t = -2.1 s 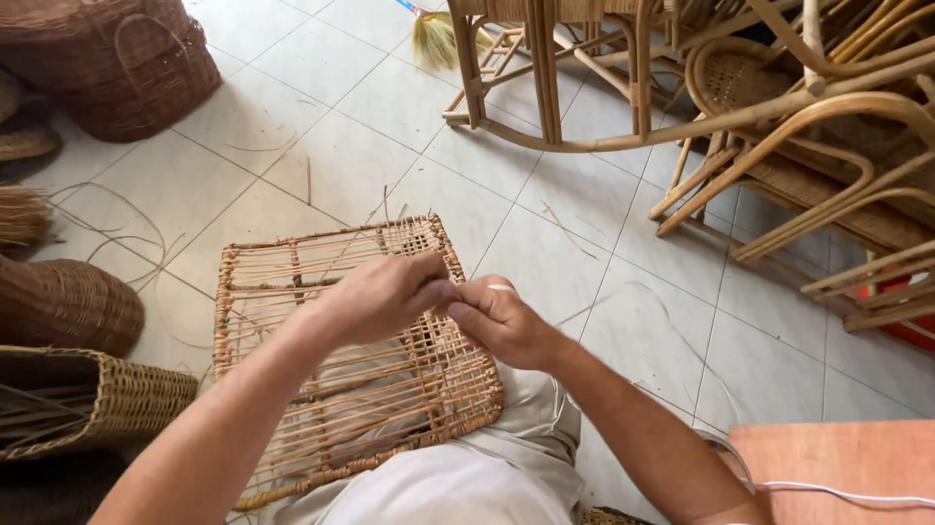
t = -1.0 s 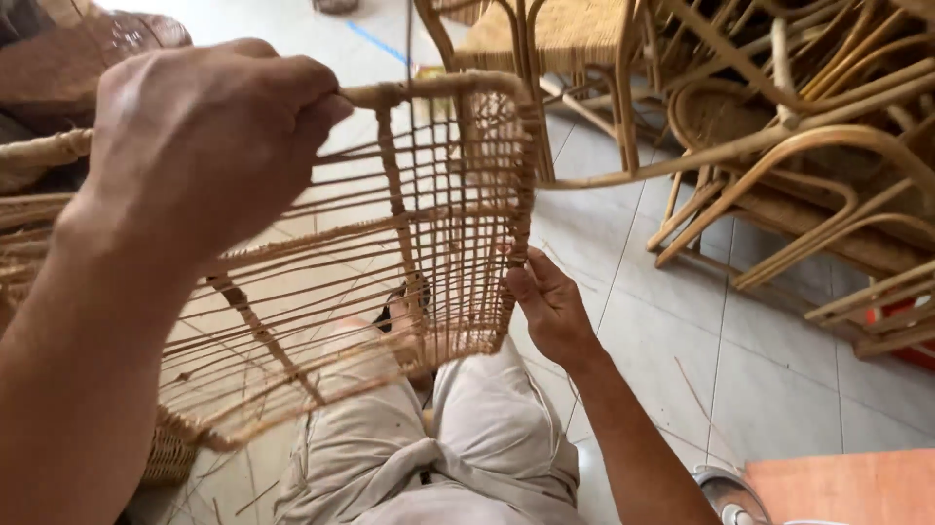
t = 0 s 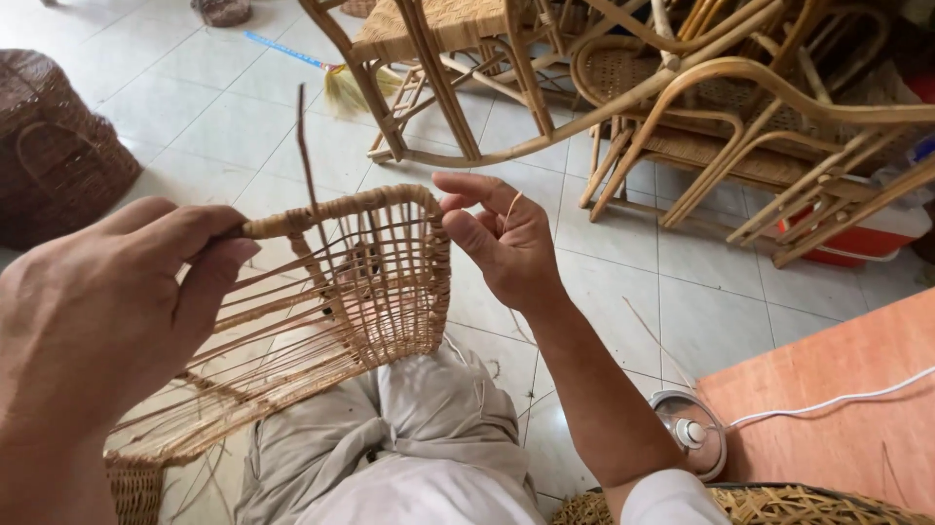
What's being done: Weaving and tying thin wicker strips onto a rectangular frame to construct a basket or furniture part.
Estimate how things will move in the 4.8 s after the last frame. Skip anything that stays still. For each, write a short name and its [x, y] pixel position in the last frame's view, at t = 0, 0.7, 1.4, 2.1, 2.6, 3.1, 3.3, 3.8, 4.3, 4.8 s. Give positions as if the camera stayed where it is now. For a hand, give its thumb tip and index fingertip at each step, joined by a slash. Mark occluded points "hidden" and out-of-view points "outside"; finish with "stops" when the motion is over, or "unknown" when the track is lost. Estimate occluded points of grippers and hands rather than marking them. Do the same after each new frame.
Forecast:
rectangular woven wicker frame: [285, 314] [269, 301] [310, 395] [328, 353] [319, 386] [302, 309] [287, 316] [279, 295] [271, 287] [277, 284]
long thin wicker strip: [514, 207] [403, 181] [477, 451] [541, 371] [512, 441] [426, 196] [512, 257] [514, 247] [433, 152] [380, 125]
left hand: [240, 235]/[228, 220] [287, 206]/[287, 201] [364, 470]/[364, 435] [405, 392]/[414, 348] [382, 464]/[402, 422] [310, 279]/[343, 233] [333, 232]/[360, 200] [354, 193]/[355, 191] [352, 183]/[354, 171] [358, 178]/[356, 184]
right hand: [446, 226]/[441, 184] [356, 229]/[391, 195] [427, 427]/[446, 401] [484, 384]/[485, 359] [455, 429]/[488, 410] [399, 266]/[421, 236] [385, 240]/[393, 208] [446, 115]/[422, 142] [401, 168]/[420, 168] [353, 128]/[359, 149]

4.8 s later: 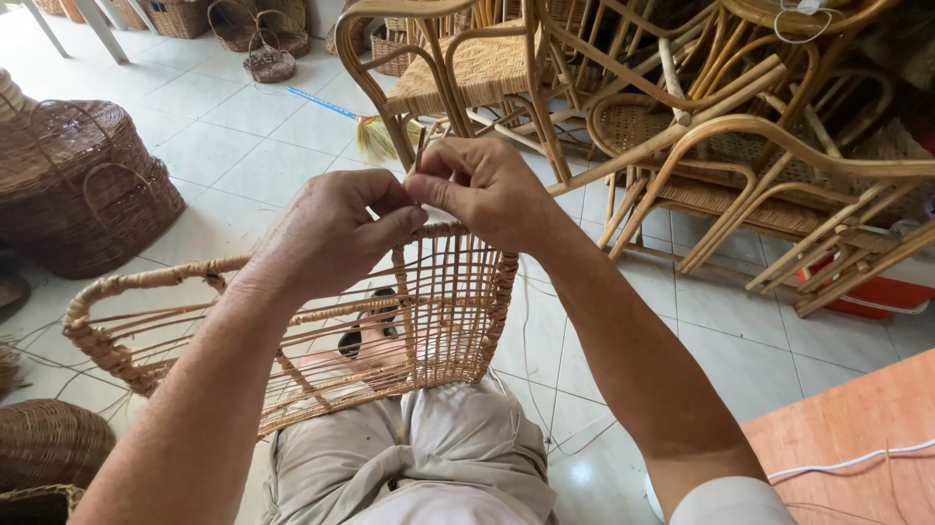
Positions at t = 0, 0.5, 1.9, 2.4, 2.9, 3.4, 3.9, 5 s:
long thin wicker strip: [438, 175] [437, 174] [408, 204] [415, 197] [451, 191] [441, 200] [448, 192] [429, 256]
left hand: [414, 222]/[410, 226] [381, 139]/[433, 122] [389, 197]/[375, 223] [367, 218]/[356, 226] [406, 227]/[385, 230] [418, 200]/[391, 214] [417, 229]/[430, 200] [407, 242]/[413, 232]
right hand: [416, 178]/[418, 196] [409, 209]/[417, 208] [417, 227]/[411, 218] [414, 222]/[407, 212] [413, 237]/[419, 219] [419, 226]/[417, 220] [428, 225]/[436, 218] [427, 243]/[431, 233]

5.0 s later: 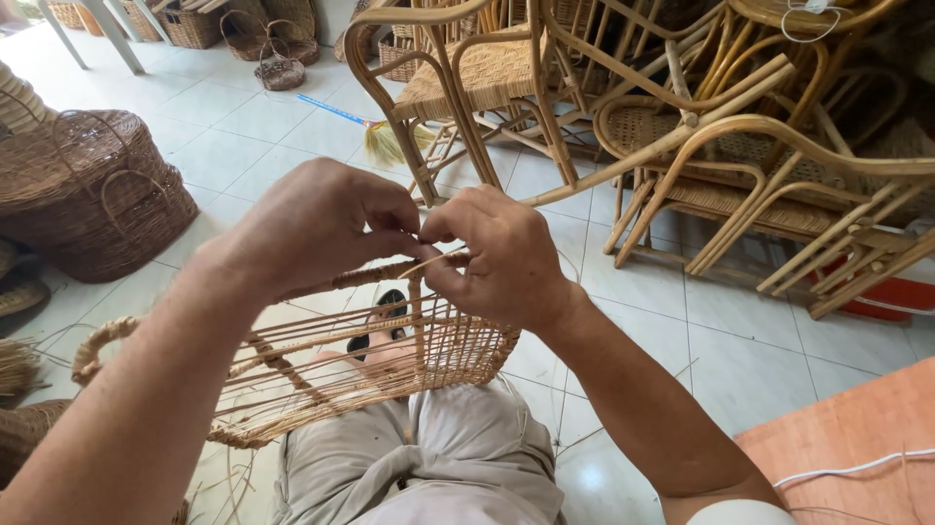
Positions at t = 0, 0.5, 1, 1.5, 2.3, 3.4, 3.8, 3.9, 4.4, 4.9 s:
rectangular woven wicker frame: [339, 338] [336, 326] [340, 328] [350, 334] [335, 329] [338, 326] [357, 330] [357, 328] [348, 323] [344, 321]
long thin wicker strip: [431, 261] [434, 257] [444, 225] [453, 211] [435, 256] [424, 225] [426, 215] [426, 213] [422, 217] [416, 196]
left hand: [409, 247]/[415, 237] [415, 244]/[430, 238] [432, 235]/[436, 233] [415, 237]/[425, 228] [418, 237]/[414, 240] [396, 242]/[391, 235] [399, 225]/[403, 228] [400, 229]/[405, 230] [385, 231]/[392, 218] [399, 218]/[387, 222]
right hand: [428, 248]/[432, 239] [427, 248]/[433, 252] [448, 237]/[456, 246] [428, 238]/[442, 234] [419, 256]/[431, 242] [421, 246]/[420, 239] [425, 238]/[421, 234] [428, 237]/[422, 233] [418, 251]/[421, 234] [411, 233]/[395, 207]

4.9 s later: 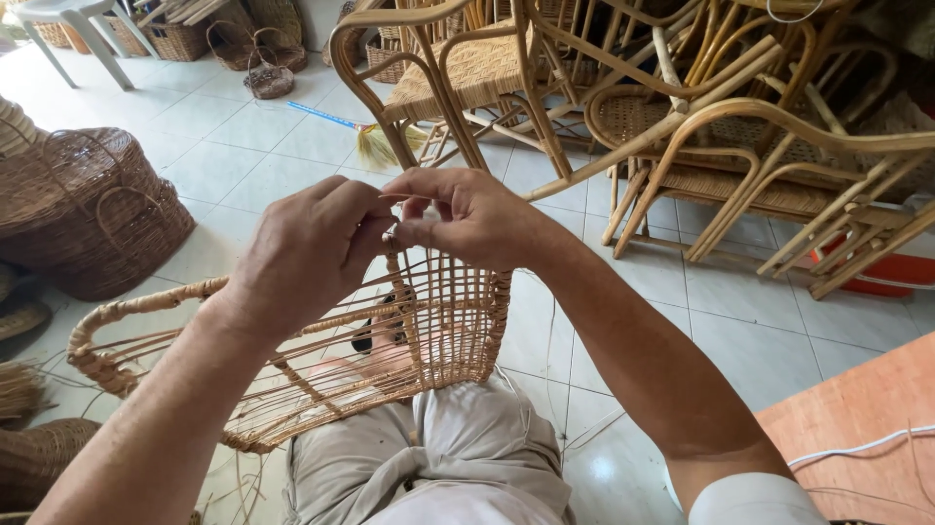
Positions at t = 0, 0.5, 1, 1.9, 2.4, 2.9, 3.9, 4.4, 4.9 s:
long thin wicker strip: [402, 197] [406, 201] [404, 208] [379, 238] [404, 174] [416, 211] [413, 231] [412, 220] [506, 205]
left hand: [386, 219]/[374, 224] [386, 220]/[376, 216] [377, 218]/[366, 215] [378, 207]/[371, 211] [377, 212]/[379, 206] [390, 251]/[398, 229] [384, 250]/[390, 234] [396, 254]/[400, 232] [307, 168]/[309, 169]
right hand: [398, 233]/[382, 209] [392, 217]/[385, 222] [386, 236]/[383, 220] [399, 225]/[395, 218] [413, 183]/[400, 194] [440, 193]/[441, 222] [430, 229]/[423, 234] [438, 223]/[428, 227] [549, 199]/[539, 206]

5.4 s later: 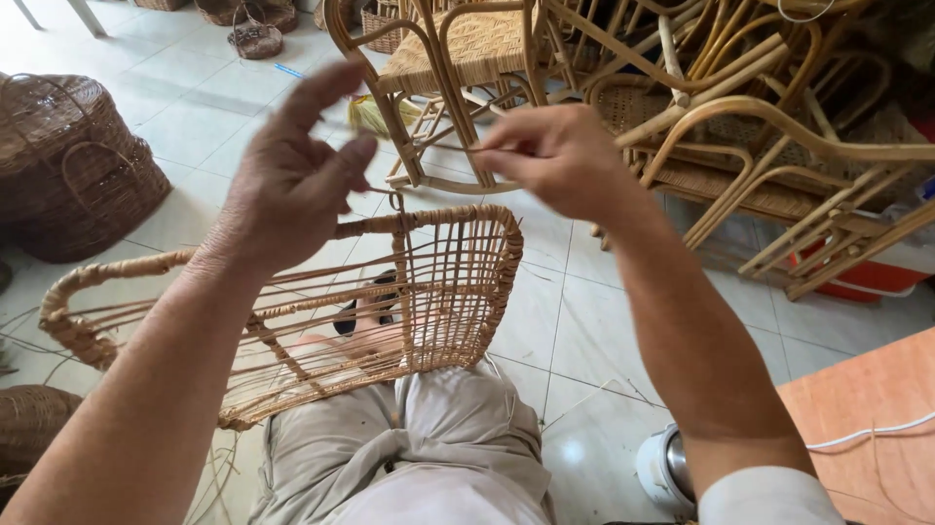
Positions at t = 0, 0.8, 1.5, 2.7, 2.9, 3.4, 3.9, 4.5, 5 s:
long thin wicker strip: [456, 150] [603, 147] [513, 160] [422, 154] [449, 159] [495, 152] [437, 122] [408, 187] [376, 191]
left hand: [366, 152]/[358, 76] [281, 95]/[186, 2] [257, 88]/[264, 101] [356, 151]/[360, 169] [347, 139]/[351, 159] [381, 164]/[381, 185] [362, 149]/[374, 146] [368, 158]/[380, 158] [368, 143]/[369, 164]
right hand: [488, 161]/[482, 161] [631, 187]/[624, 186] [601, 204]/[600, 208] [492, 178]/[475, 188] [558, 199]/[539, 202] [621, 169]/[621, 183] [509, 101]/[505, 104] [439, 187]/[432, 185] [402, 208]/[392, 209]

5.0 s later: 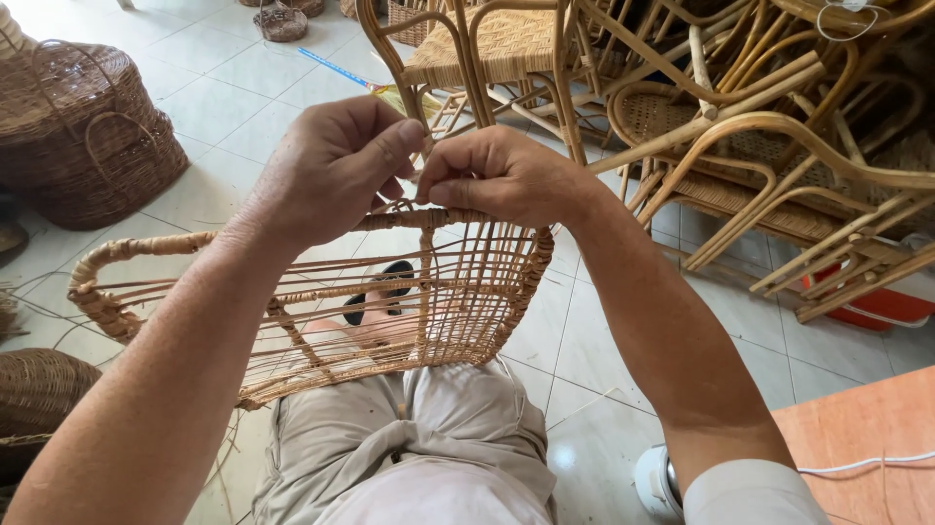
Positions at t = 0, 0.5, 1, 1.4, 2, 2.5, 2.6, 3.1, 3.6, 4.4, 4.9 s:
rectangular woven wicker frame: [348, 295] [353, 315] [351, 299] [348, 298] [350, 292] [355, 284] [355, 286] [351, 301] stops
long thin wicker strip: [416, 182] [408, 231] [406, 203] [405, 193] [365, 171] [387, 186] [394, 182] [417, 206] [422, 187] [446, 144] [420, 197]
left hand: [414, 134]/[412, 155] [386, 249]/[386, 225] [388, 193]/[379, 193] [390, 207]/[382, 213] [341, 152]/[332, 163] [346, 192]/[347, 204] [360, 177]/[356, 191] [398, 201]/[409, 202] [428, 151]/[436, 106] [399, 190]/[419, 162] [392, 197]/[417, 168]
right hand: [439, 201]/[429, 202] [431, 224]/[430, 226] [427, 201]/[435, 211] [428, 201]/[428, 207] [446, 191]/[469, 208] [445, 174]/[448, 203] [448, 183]/[449, 200] [439, 205]/[452, 218] [445, 206]/[448, 205] [447, 204]/[455, 204] [454, 206]/[443, 206]

